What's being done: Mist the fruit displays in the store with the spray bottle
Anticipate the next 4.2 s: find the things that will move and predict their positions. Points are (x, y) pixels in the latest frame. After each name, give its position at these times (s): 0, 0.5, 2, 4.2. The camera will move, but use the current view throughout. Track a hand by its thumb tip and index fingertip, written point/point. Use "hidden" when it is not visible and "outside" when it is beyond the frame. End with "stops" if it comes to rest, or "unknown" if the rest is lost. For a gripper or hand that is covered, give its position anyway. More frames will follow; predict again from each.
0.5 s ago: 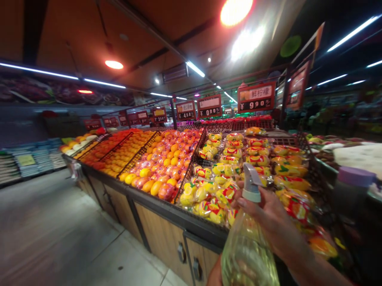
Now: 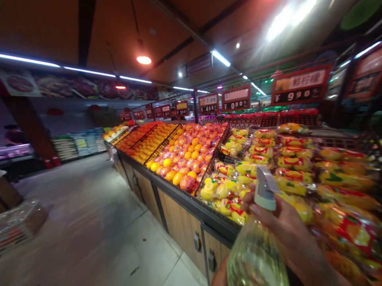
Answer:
clear spray bottle with yellowish liquid: (259, 240) (195, 222) (169, 167) (132, 157)
right hand: (248, 201)/(247, 199) (192, 192)/(198, 190) (163, 150)/(167, 150) (133, 146)/(139, 147)

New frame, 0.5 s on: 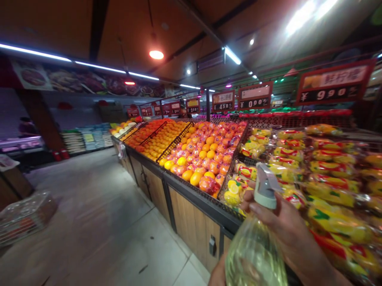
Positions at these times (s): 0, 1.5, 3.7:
clear spray bottle with yellowish liquid: (257, 238) (192, 167) (151, 154)
right hand: (247, 200)/(248, 197) (188, 148)/(191, 149) (152, 142)/(157, 143)

